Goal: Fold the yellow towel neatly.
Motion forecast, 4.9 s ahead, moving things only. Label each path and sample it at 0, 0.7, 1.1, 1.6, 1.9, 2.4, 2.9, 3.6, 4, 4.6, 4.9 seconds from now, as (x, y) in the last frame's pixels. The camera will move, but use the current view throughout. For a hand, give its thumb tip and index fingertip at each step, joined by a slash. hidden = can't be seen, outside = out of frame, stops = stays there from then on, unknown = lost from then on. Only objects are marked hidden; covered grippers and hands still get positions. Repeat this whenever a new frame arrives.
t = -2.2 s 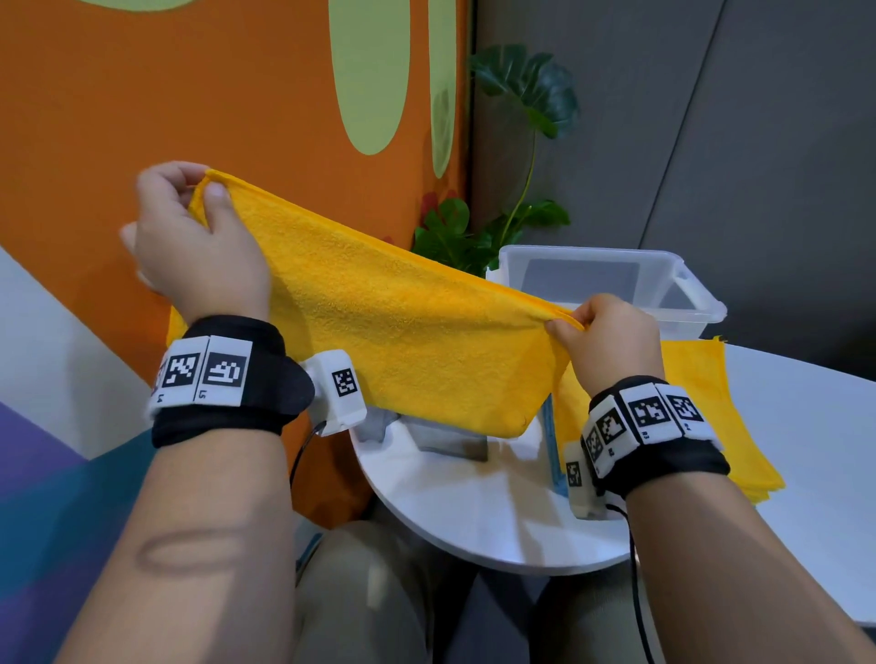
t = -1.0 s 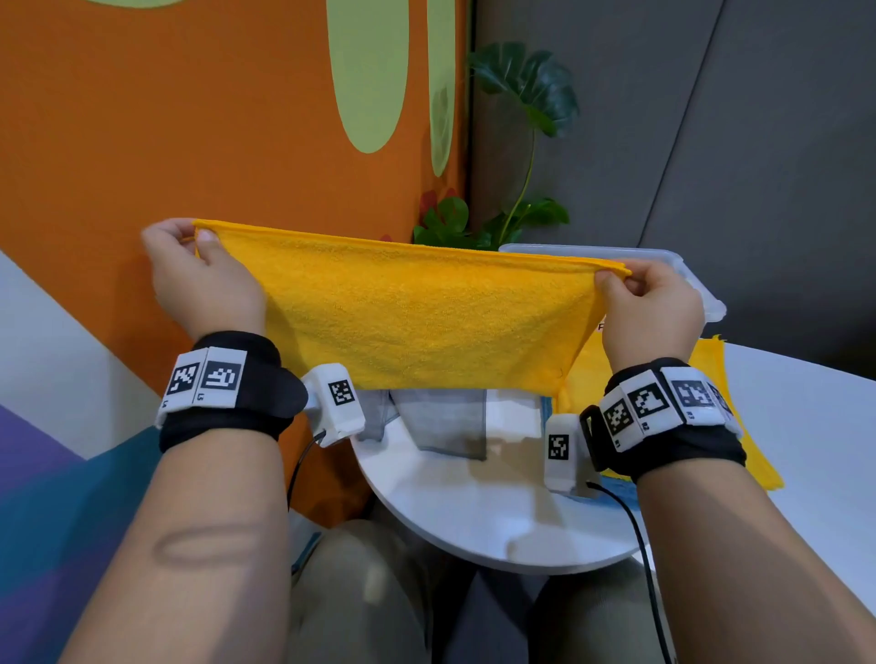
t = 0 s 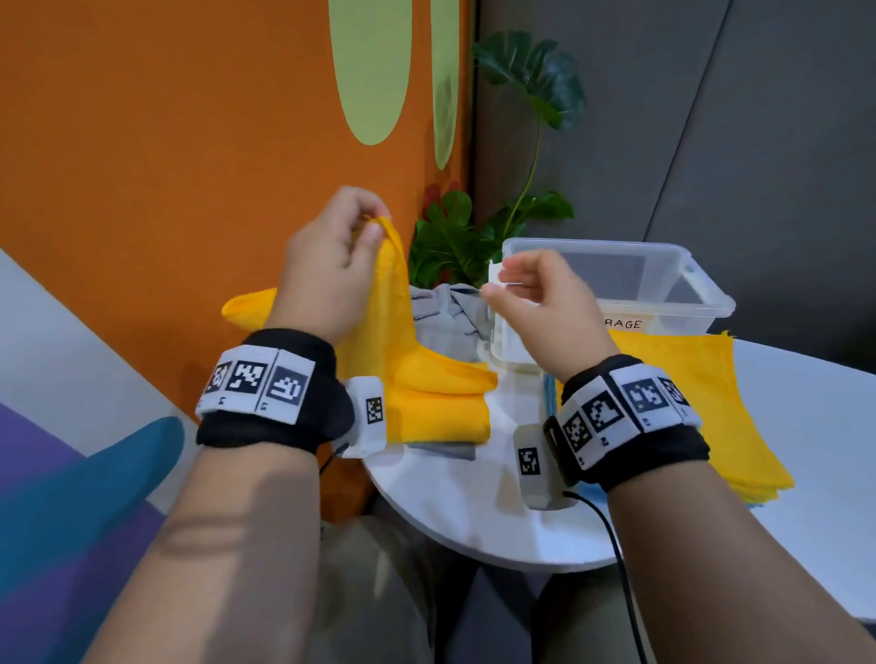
yellow towel: (387, 349) (400, 333) (407, 324) (424, 335) (442, 380) (474, 382) (476, 376) (496, 367) (504, 358) (632, 388) (642, 394)
left hand: (370, 226)/(386, 216) (266, 154)/(280, 131) (208, 219)/(215, 206) (214, 245)/(212, 237) (287, 280)/(284, 276) (459, 292)/(458, 295) (470, 284)/(476, 295) (436, 361)/(414, 352) (441, 281)/(411, 268) (572, 298)/(526, 284) (571, 366)/(548, 379)
right hand: (488, 283)/(503, 260) (509, 351)/(523, 359) (589, 295)/(589, 300) (606, 270)/(611, 276) (577, 301)/(578, 310) (493, 291)/(494, 324) (479, 294)/(474, 316) (533, 276)/(512, 259) (588, 291)/(573, 285) (703, 317)/(734, 291) (693, 382)/(722, 414)

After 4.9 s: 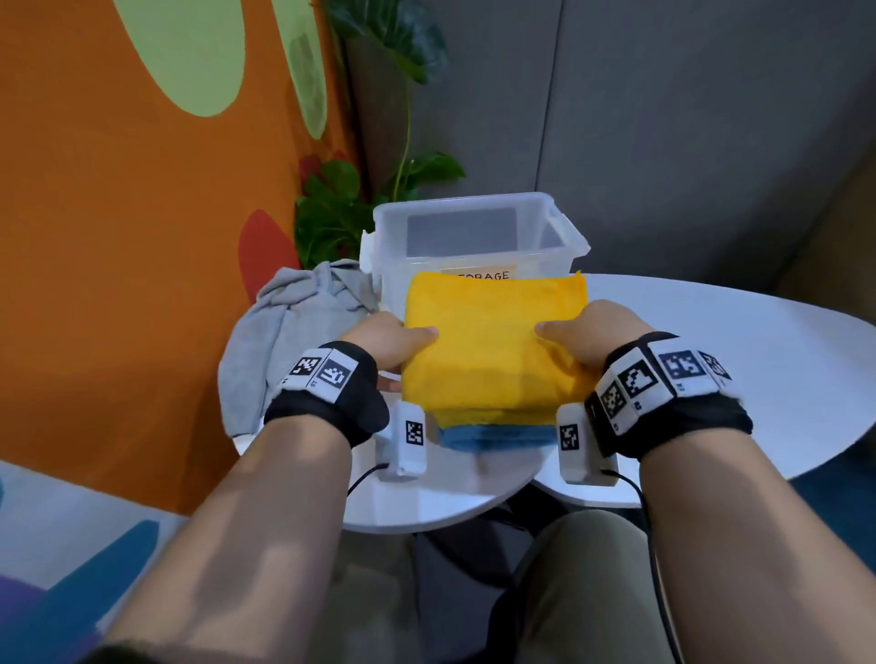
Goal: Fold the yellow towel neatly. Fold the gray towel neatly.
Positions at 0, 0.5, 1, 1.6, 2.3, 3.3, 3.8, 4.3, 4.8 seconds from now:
yellow towel: (493, 342) (490, 340) (490, 341) (514, 335) (503, 343) stops
gray towel: (281, 340) (281, 340) (281, 340) (281, 340) (281, 340) (281, 340) (253, 372) (263, 375) (235, 392)
left hand: (437, 326)/(422, 343) (416, 327)/(416, 326) (424, 331)/(418, 330) (449, 331)/(456, 313) (477, 357)/(462, 324) (316, 424)/(295, 399) (302, 429)/(299, 436) (242, 389)/(229, 398) (207, 305)/(220, 291)
right hand: (542, 323)/(571, 348) (528, 308)/(549, 310) (544, 331)/(558, 316) (597, 343)/(586, 330) (506, 349)/(545, 319) (378, 315)/(395, 292) (327, 399)/(326, 376) (336, 414)/(350, 400) (310, 360)/(335, 334)

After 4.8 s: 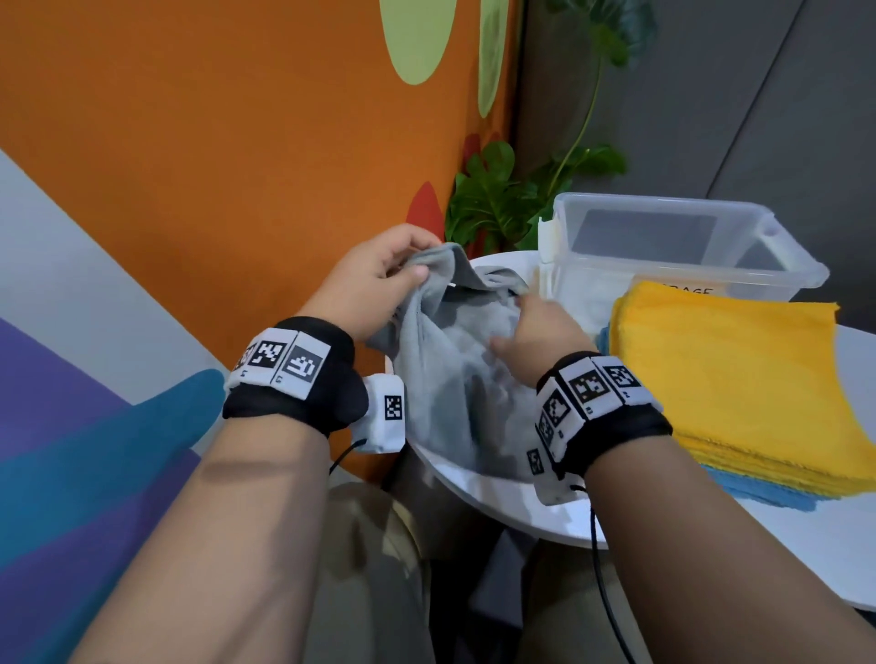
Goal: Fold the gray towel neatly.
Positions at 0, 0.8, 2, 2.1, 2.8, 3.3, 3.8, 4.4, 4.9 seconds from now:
gray towel: (458, 363) (449, 302) (471, 349) (473, 350) (482, 305) (522, 253) (510, 213) (466, 317) (480, 345)
left hand: (424, 270)/(447, 259) (365, 169)/(361, 168) (431, 244)/(431, 226) (423, 238)/(427, 221) (397, 216)/(435, 227) (397, 176)/(404, 153) (364, 39)/outside (357, 197)/(351, 173) (468, 215)/(473, 199)
right hand: (486, 341)/(508, 320) (592, 185)/(588, 188) (455, 246)/(463, 257) (450, 281)/(455, 261) (558, 157)/(521, 144) (639, 107)/(599, 86) outside (556, 192)/(571, 164) (482, 213)/(507, 186)

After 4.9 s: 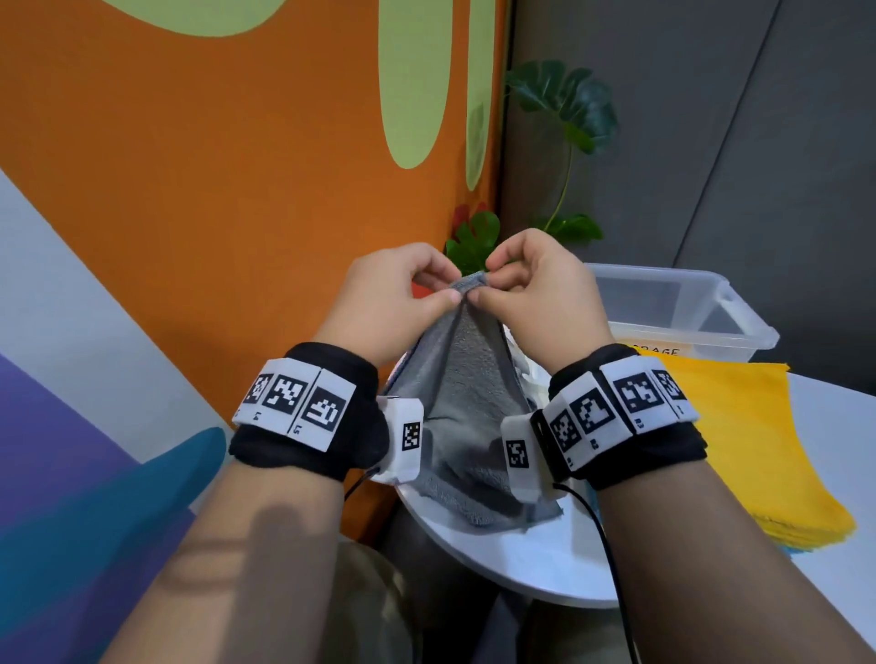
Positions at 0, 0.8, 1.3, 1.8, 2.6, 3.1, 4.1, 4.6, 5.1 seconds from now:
gray towel: (468, 404) (431, 380) (415, 345) (410, 325) (445, 319) (465, 366) (499, 385) (495, 376) (522, 374)
left hand: (456, 290)/(460, 277) (361, 219)/(381, 212) (301, 159)/(326, 138) (206, 236)/(208, 219) (219, 257)/(218, 242) (275, 291)/(276, 281) (477, 317)/(497, 323) (474, 363)/(484, 314) (462, 300)/(447, 298)
right hand: (468, 289)/(489, 268) (466, 328)/(471, 320) (472, 384)/(483, 392) (563, 315)/(564, 324) (649, 256)/(643, 262) (644, 286)/(642, 306) (510, 304)/(493, 315) (530, 323)/(495, 310) (600, 310)/(599, 310)

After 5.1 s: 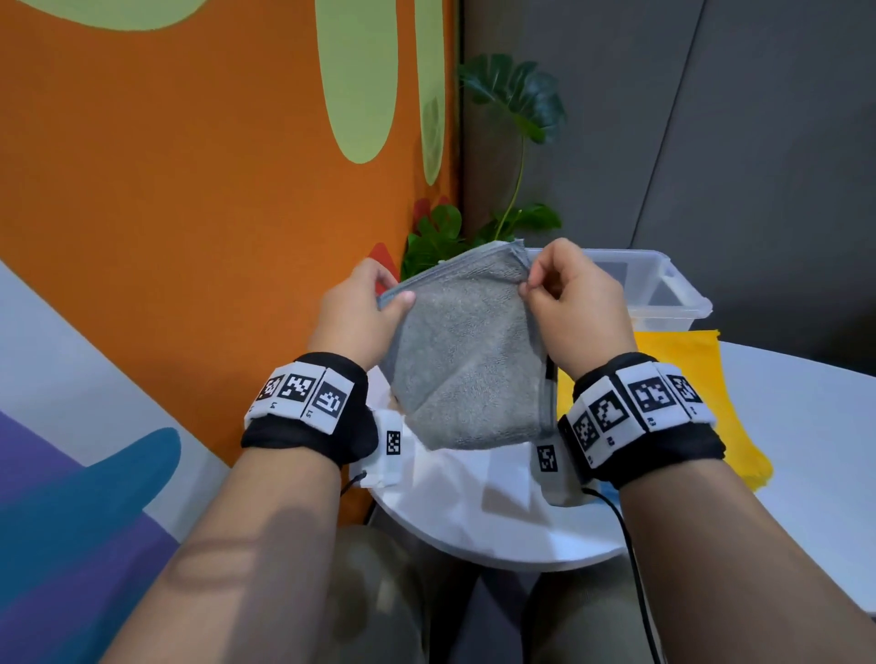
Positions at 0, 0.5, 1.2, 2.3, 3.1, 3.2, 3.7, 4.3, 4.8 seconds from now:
gray towel: (468, 353) (520, 347) (587, 369) (589, 369) (600, 344) (601, 344) (585, 369) (579, 373) (625, 377)
left hand: (409, 286)/(394, 285) (486, 260)/(456, 247) (534, 370)/(521, 361) (536, 367)/(518, 373) (520, 350)/(516, 367) (522, 344)/(518, 363) (518, 380)/(514, 375) (529, 380)/(511, 384) (573, 395)/(562, 359)
right hand: (536, 287)/(533, 286) (587, 313)/(581, 260) (646, 366)/(664, 318) (656, 368)/(675, 339) (567, 401)/(554, 403) (557, 401)/(550, 405) (650, 391)/(666, 410) (658, 390)/(669, 375) (736, 367)/(732, 338)

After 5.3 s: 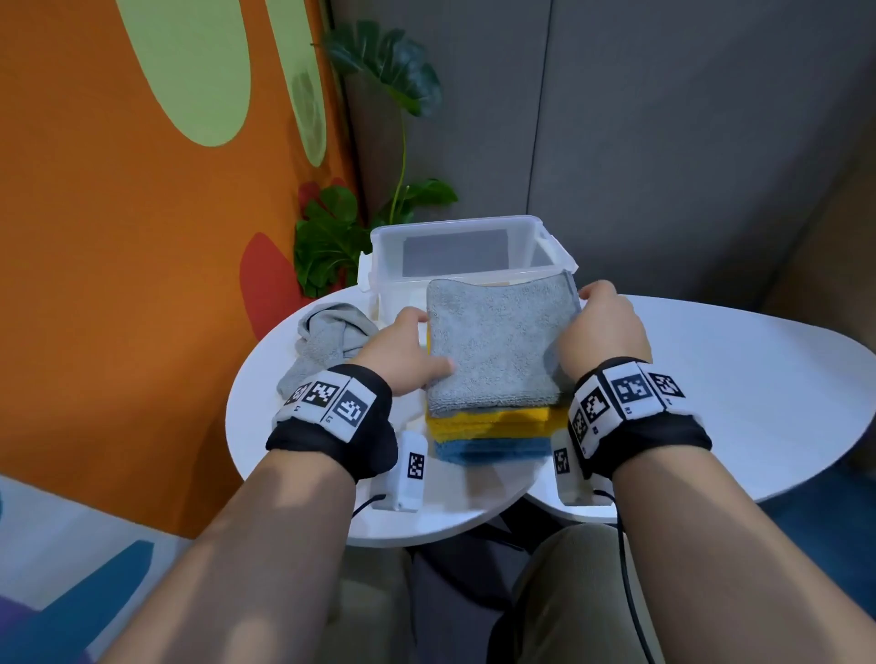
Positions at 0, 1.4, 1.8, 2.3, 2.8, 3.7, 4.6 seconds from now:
gray towel: (328, 342) (328, 342) (260, 370) (149, 352) (166, 338) (169, 323) (128, 281)
left hand: (454, 361)/(429, 318) (354, 405)/(348, 389) (296, 395)/(294, 387) (270, 311)/(263, 306) (213, 301)/(232, 301) (134, 306)/(153, 315) outside
right hand: (585, 325)/(585, 299) (438, 323)/(458, 298) (368, 339)/(365, 320) (297, 297)/(290, 298) (315, 245)/(313, 252) (382, 205)/(384, 210) (359, 168)/(378, 168)

